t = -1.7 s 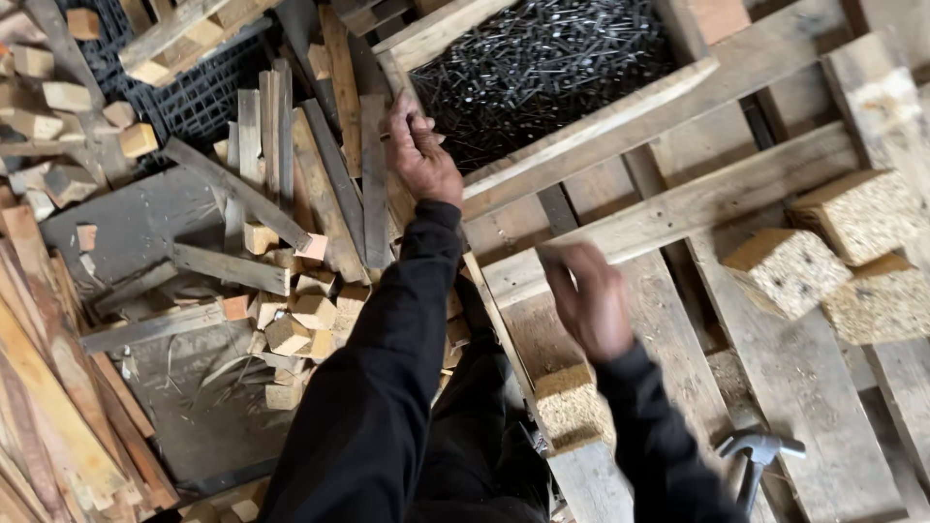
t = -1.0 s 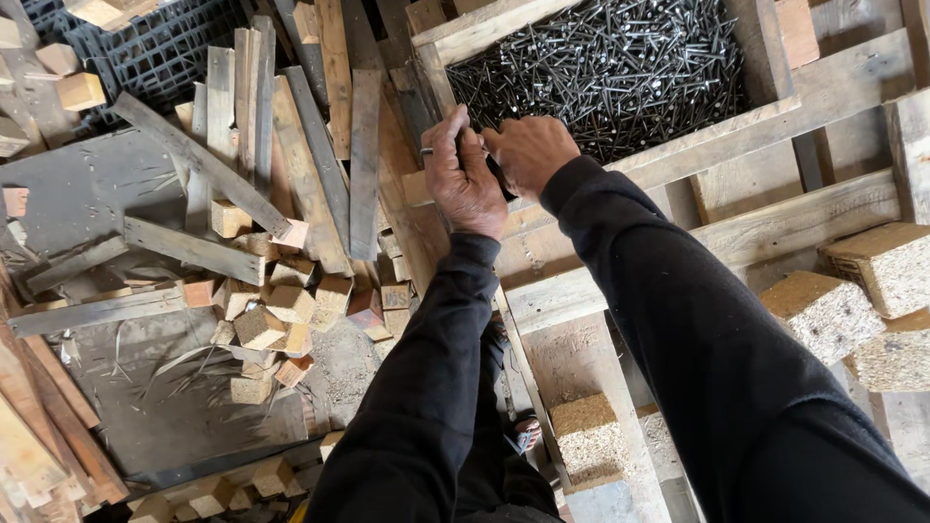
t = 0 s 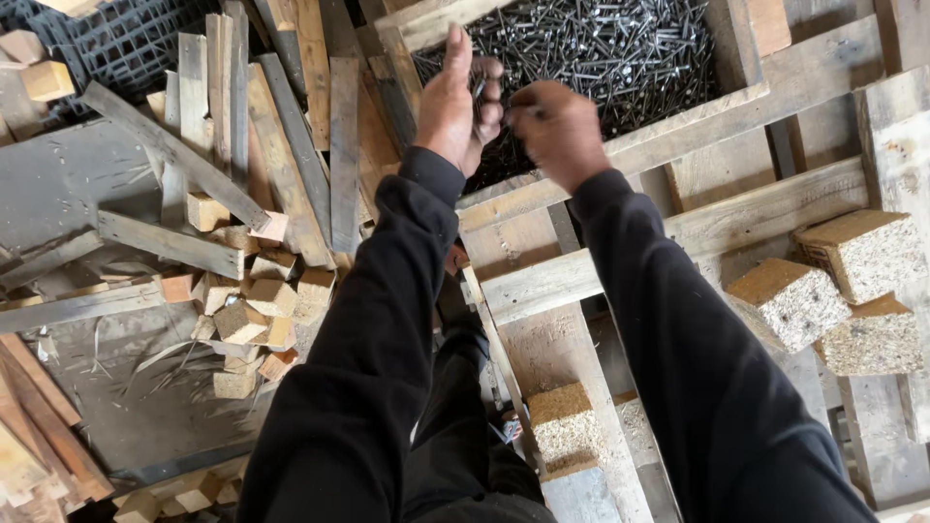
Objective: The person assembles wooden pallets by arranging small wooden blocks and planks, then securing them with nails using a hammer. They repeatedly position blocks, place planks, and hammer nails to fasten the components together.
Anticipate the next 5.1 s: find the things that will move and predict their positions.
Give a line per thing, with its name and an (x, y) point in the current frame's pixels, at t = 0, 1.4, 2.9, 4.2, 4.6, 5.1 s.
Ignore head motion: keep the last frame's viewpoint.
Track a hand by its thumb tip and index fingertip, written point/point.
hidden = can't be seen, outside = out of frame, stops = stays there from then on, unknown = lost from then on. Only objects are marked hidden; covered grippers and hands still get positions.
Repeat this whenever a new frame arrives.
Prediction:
handful of steel nails: (490, 99) (623, 445) outside hidden outside outside
left hand: (451, 35)/(488, 74) (630, 452)/(632, 459) outside outside outside outside
right hand: (513, 114)/(513, 98) (645, 438)/(635, 437) outside outside outside outside

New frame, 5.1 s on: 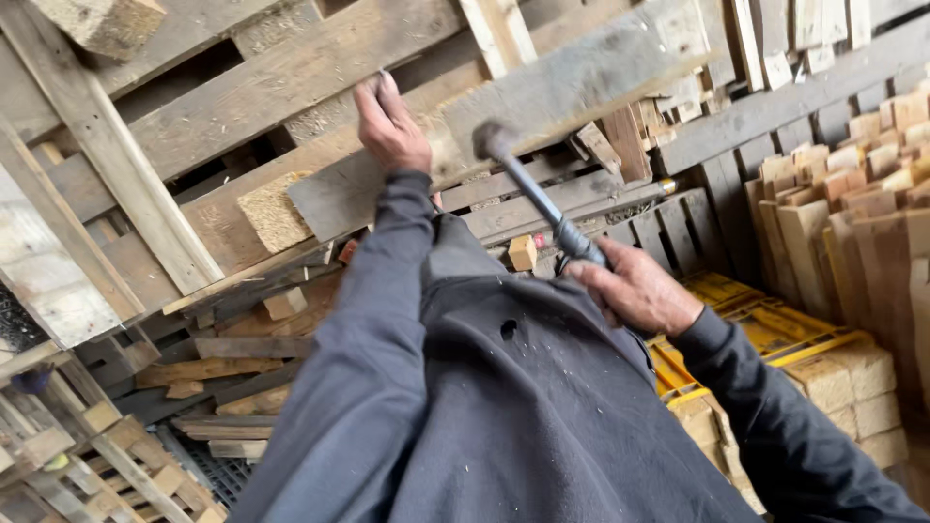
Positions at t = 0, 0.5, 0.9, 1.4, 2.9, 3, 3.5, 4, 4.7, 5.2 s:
claw hammer with black grip: (549, 212) (468, 78) (476, 75) (572, 165) (549, 191) (542, 191) (563, 178) (557, 160) (592, 104) (619, 81)
handful of steel nails: (382, 77) (409, 85) (405, 81) (402, 88) (441, 96) (440, 93) (453, 119) (479, 113) (430, 81) (424, 81)
left hand: (391, 72)/(391, 74) (412, 83)/(413, 87) (406, 75)/(405, 82) (411, 66)/(408, 84) (451, 92)/(439, 95) (449, 89)/(439, 91) (469, 116)/(469, 114) (496, 118)/(491, 108) (437, 70)/(441, 75) (428, 61)/(428, 63)
right hand: (576, 266)/(575, 261) (525, 115)/(549, 143) (524, 117)/(547, 144) (582, 224)/(590, 224) (539, 266)/(552, 251) (536, 266)/(548, 256) (559, 246)/(562, 241) (567, 235)/(565, 251) (620, 185)/(611, 212) (650, 165)/(636, 189)

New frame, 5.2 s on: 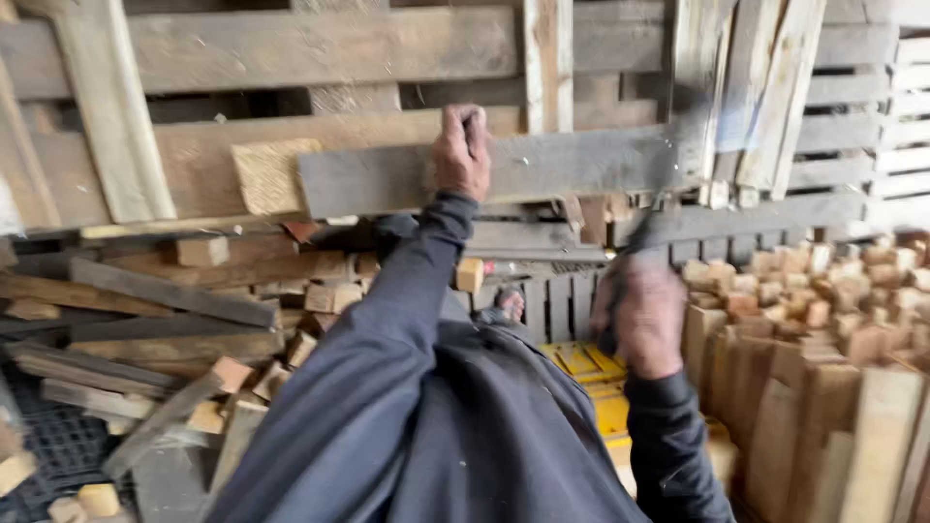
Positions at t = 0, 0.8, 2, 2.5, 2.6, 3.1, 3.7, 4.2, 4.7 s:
claw hammer with black grip: (651, 211) (568, 219) (551, 239) (586, 253) (569, 242) (550, 235) (590, 204) (559, 215) (518, 139)
handful of steel nails: (469, 122) (473, 115) (464, 166) (489, 177) (490, 177) (445, 125) (446, 113) hidden hidden
left hand: (481, 107)/(478, 108) (483, 113)/(477, 106) (494, 158)/(489, 164) (509, 178)/(505, 173) (511, 178)/(507, 171) (457, 104)/(450, 88) (457, 111)/(450, 102) (456, 109)/(455, 105) (342, 168)/(361, 178)
right hand: (638, 273)/(618, 285) (581, 275)/(575, 268) (543, 288)/(544, 300) (555, 306)/(551, 309) (550, 296)/(548, 304) (558, 285)/(556, 290) (596, 269)/(588, 284) (573, 285)/(571, 295) (535, 192)/(551, 197)

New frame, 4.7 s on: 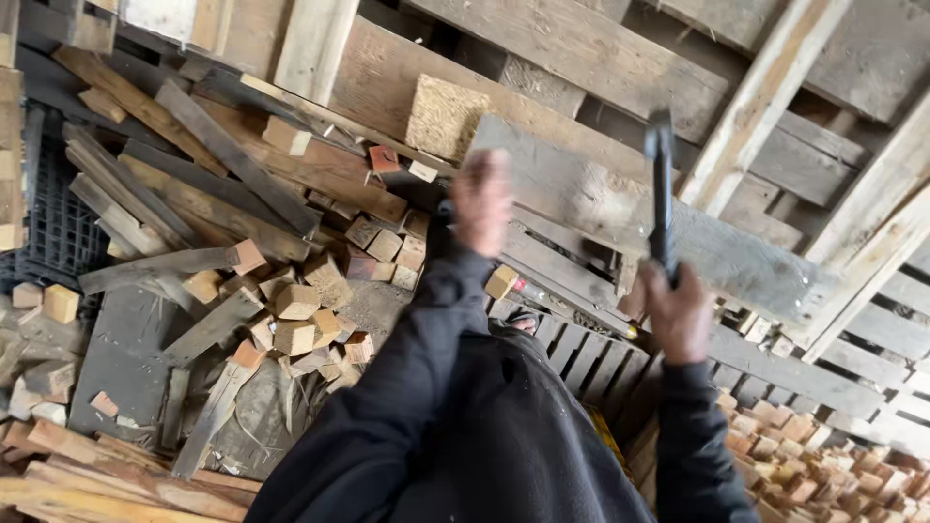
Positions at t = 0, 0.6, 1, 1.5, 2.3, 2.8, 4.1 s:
claw hammer with black grip: (663, 211) (636, 100) (636, 100) (636, 100) (636, 100) (636, 100) (688, 105)
chipboard block: (445, 118) (449, 123) (481, 146) (475, 121) stops
handful of steel nails: hidden hidden hidden (452, 164) (462, 142) (459, 143) (467, 167)
left hand: (495, 152)/(503, 169) (433, 174)/(426, 72) (481, 195)/(486, 100) (466, 157)/(462, 157) (479, 135)/(470, 137) (478, 144)/(467, 146) (458, 142)/(460, 144)
right hand: (649, 265)/(657, 275) (506, 231)/(525, 145) (517, 219)/(522, 129) (524, 242)/(553, 214) (491, 175)/(490, 155) (494, 184)/(496, 159) (673, 165)/(689, 161)

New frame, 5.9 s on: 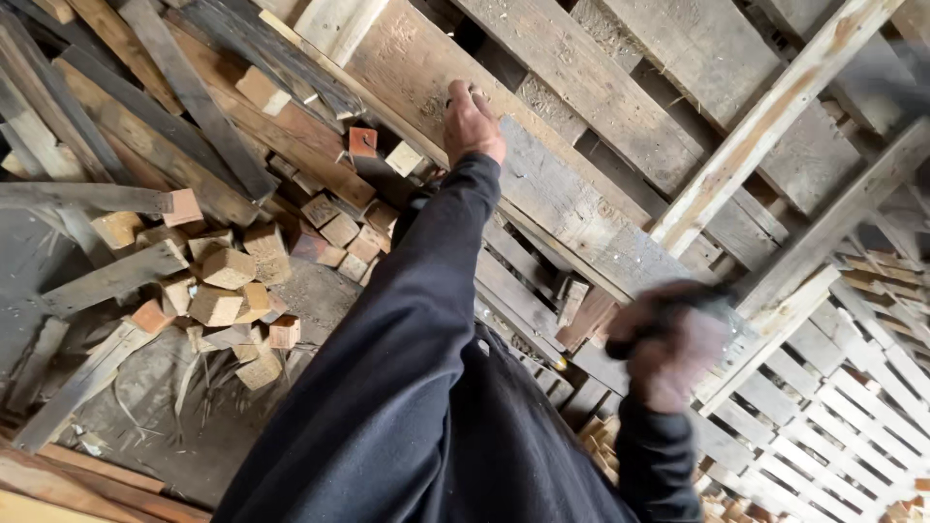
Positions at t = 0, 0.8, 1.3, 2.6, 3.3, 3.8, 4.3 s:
claw hammer with black grip: (712, 298) (555, 252) (545, 242) (841, 301) (797, 182) (578, 187) (558, 240)
left hand: (473, 78)/(471, 81) (466, 87)/(460, 84) (488, 71)/(480, 81) (464, 75)/(467, 81) (448, 87)/(449, 81) (453, 92)/(455, 92) (475, 100)/(473, 114)
right hand: (704, 300)/(649, 298) (560, 297)/(572, 299) (540, 296)/(549, 306) (683, 303)/(661, 266) (683, 264)/(669, 251) (572, 277)/(574, 277) (552, 295)/(560, 302)

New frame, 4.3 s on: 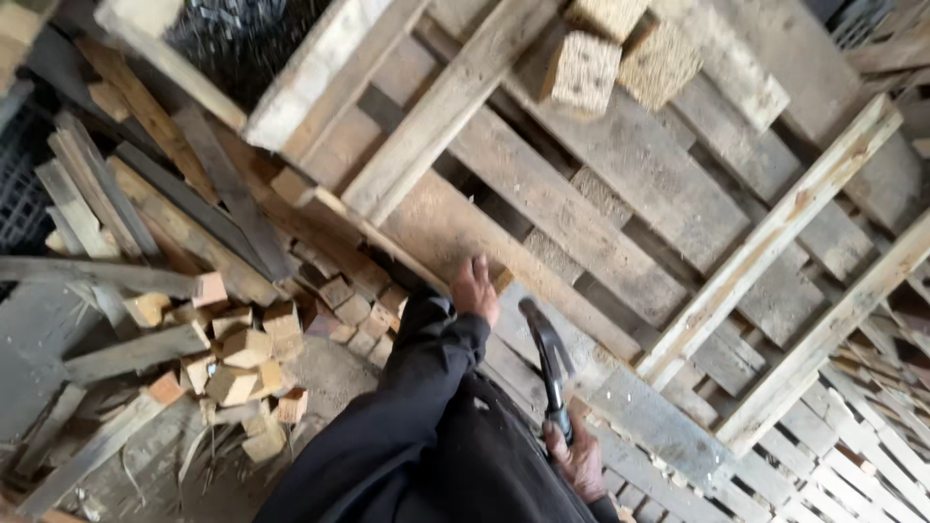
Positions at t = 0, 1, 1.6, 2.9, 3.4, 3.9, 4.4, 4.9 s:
claw hammer with black grip: (552, 375) (584, 209) (584, 209) hidden hidden hidden hidden hidden
weathered grey wooden plank: (603, 389) (616, 396) (586, 294) outside outside outside outside outside
chipboard block: (503, 279) (493, 287) (482, 261) hidden hidden hidden hidden hidden
left hand: (484, 249)/(482, 255) (476, 286)/(463, 303) (575, 322)/(576, 335) outside outside outside outside outside
right hand: (547, 417)/(554, 417) (622, 300)/(628, 284) (619, 329)/(630, 321) outside outside (292, 520)/(296, 515) (291, 489)/(294, 485) (282, 516)/(286, 510)

